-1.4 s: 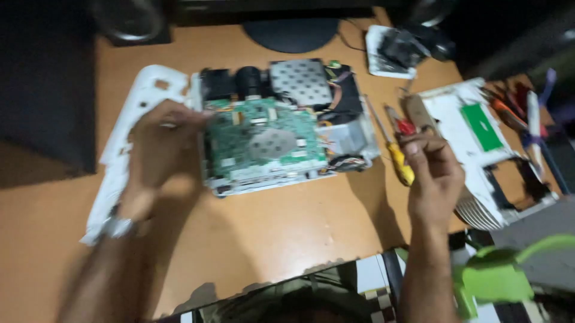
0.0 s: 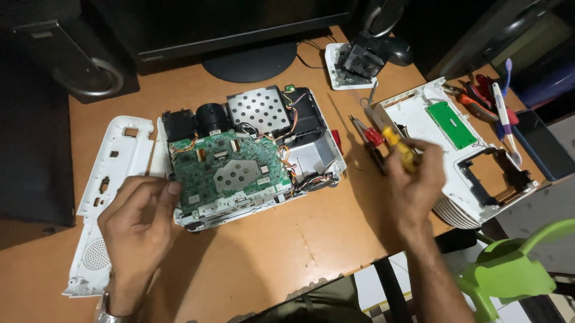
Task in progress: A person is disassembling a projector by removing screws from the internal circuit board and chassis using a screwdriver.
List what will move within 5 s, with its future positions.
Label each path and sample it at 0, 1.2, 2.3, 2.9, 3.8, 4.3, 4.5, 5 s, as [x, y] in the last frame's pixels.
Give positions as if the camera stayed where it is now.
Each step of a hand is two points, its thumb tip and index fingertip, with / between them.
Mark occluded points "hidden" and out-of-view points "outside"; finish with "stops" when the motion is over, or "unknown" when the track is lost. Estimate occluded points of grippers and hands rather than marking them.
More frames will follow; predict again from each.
yellow-handled screwdriver: [394, 140] [402, 75] [386, 139] [358, 139] [344, 107] [346, 97] [350, 95] [340, 151]
left hand: [172, 183]/[173, 195] [195, 166]/[198, 173] [260, 141]/[276, 131] [243, 153]/[248, 143] [238, 151]/[244, 141] [241, 155]/[252, 142] [243, 161]/[249, 133] [233, 157]/[241, 146]
right hand: [398, 149]/[408, 142] [406, 71]/[422, 68] [415, 131]/[432, 113] [382, 133]/[408, 119] [322, 124]/[321, 102] [288, 127]/[291, 115] [294, 125]/[296, 114] [293, 185]/[297, 178]

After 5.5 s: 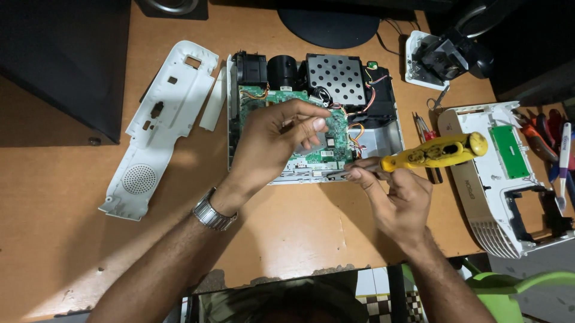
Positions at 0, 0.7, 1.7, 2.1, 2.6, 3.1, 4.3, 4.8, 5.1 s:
yellow-handled screwdriver: [413, 158] [404, 159] [392, 160] [391, 161] [382, 158] [379, 163] [378, 159] [483, 137] [445, 125]
left hand: [321, 121]/[330, 112] [321, 124]/[330, 118] [328, 153]/[324, 152] [325, 152]/[322, 151] [355, 181]/[365, 178] [363, 176]/[363, 167] [278, 135]/[285, 126] [277, 141]/[283, 138] [275, 142]/[284, 131]
right hand: [359, 173]/[364, 174] [351, 172]/[361, 180] [335, 175]/[337, 168] [345, 177]/[350, 177] [350, 171]/[358, 185] [409, 171]/[383, 143] [384, 174]/[393, 139] [454, 125]/[510, 94] [491, 105]/[475, 108]

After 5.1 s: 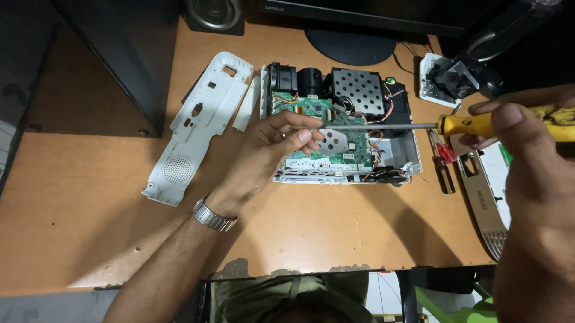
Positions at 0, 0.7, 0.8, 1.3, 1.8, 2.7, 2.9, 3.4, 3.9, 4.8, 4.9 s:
yellow-handled screwdriver: [463, 125] [453, 121] [451, 123] [443, 114] [355, 136] [316, 141] [323, 139] [321, 137] [303, 140] [314, 137] [322, 137]
left hand: [310, 136]/[318, 127] [305, 133]/[315, 122] [303, 133]/[314, 123] [307, 145]/[326, 137] [307, 165]/[317, 161] [300, 170]/[301, 164] [302, 176]/[297, 166] [303, 175]/[298, 162] [299, 170]/[297, 164] [296, 170]/[302, 171] [299, 173]/[314, 163]
right hand: [503, 106]/[489, 111] [473, 115]/[488, 96] [477, 136]/[517, 104] [466, 92]/[462, 93] [338, 134]/[370, 102] [317, 156]/[319, 112] [297, 167]/[367, 136] [290, 142]/[341, 112] [292, 151]/[316, 134] [292, 139]/[329, 130] [292, 155]/[347, 123]

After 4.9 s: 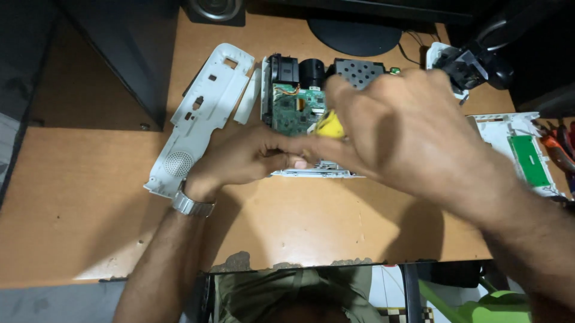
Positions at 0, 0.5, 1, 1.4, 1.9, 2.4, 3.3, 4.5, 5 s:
yellow-handled screwdriver: [327, 128] [322, 123] outside [545, 66] [520, 55] outside [560, 127] [521, 127] [559, 141]
left hand: [304, 165]/[319, 155] [282, 160]/[302, 168] [362, 156]/[372, 121] [345, 128]/[351, 117] [331, 125]/[337, 115] [366, 127]/[371, 122] [412, 138]/[411, 140] [396, 149]/[387, 154] [398, 143]/[401, 140]
right hand: [296, 147]/[352, 114] [278, 146]/[321, 97] [555, 118]/outside [531, 60]/[546, 62] [509, 51]/[523, 48] [565, 40]/outside outside [476, 136]/[493, 123] outside

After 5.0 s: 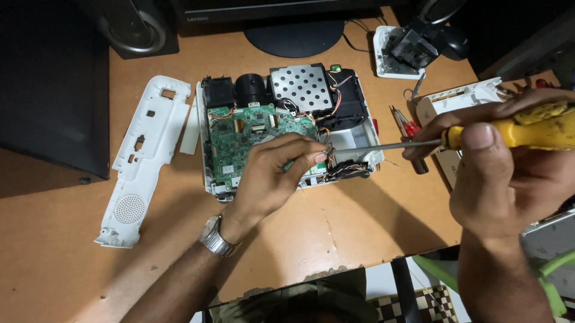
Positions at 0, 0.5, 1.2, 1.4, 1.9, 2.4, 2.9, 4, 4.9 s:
yellow-handled screwdriver: [458, 137] [453, 138] [453, 128] [445, 140] [420, 160] [407, 165] [407, 170] [401, 182] [406, 202]
left hand: [322, 155]/[328, 150] [325, 158]/[329, 149] [337, 173]/[334, 163] [333, 173]/[334, 137] [325, 179]/[330, 144] [315, 169]/[329, 140] [311, 165]/[328, 140] stops
right hand: [480, 124]/[498, 110] [457, 132]/[486, 120] [394, 147]/[414, 150] [389, 151]/[398, 145] [379, 173]/[389, 165] [369, 181]/[392, 157] [372, 185]/[396, 161] [374, 184]/[364, 176] [358, 192]/[362, 184]

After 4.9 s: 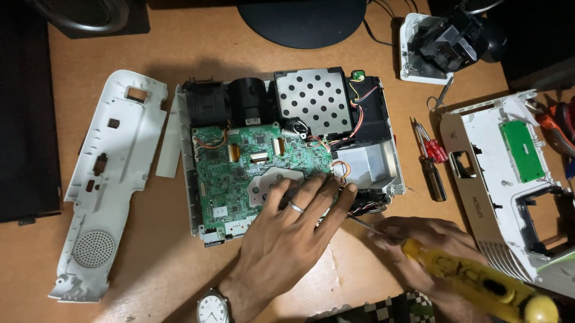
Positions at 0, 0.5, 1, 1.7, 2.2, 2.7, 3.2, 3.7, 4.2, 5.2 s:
yellow-handled screwdriver: [436, 260] [428, 255] [420, 232] [427, 234] [414, 219] [410, 222] [439, 242] [462, 262] [465, 269] [491, 253]
left hand: [326, 213]/[350, 185] [326, 215]/[350, 185] [326, 217]/[348, 187] [323, 217]/[346, 188] [343, 227]/[354, 201] [366, 230]/[365, 213] [348, 221]/[368, 209] [293, 227]/[332, 210] [301, 224]/[331, 207] [347, 266]/[364, 251]
right hand: [378, 239]/[381, 225] [389, 268]/[385, 226] [411, 216]/[386, 221] [435, 214]/[370, 232] [364, 223]/[398, 213] [363, 245]/[381, 226] [403, 249]/[409, 226] [417, 246]/[421, 244] [418, 249]/[415, 268] [460, 244]/[465, 238]

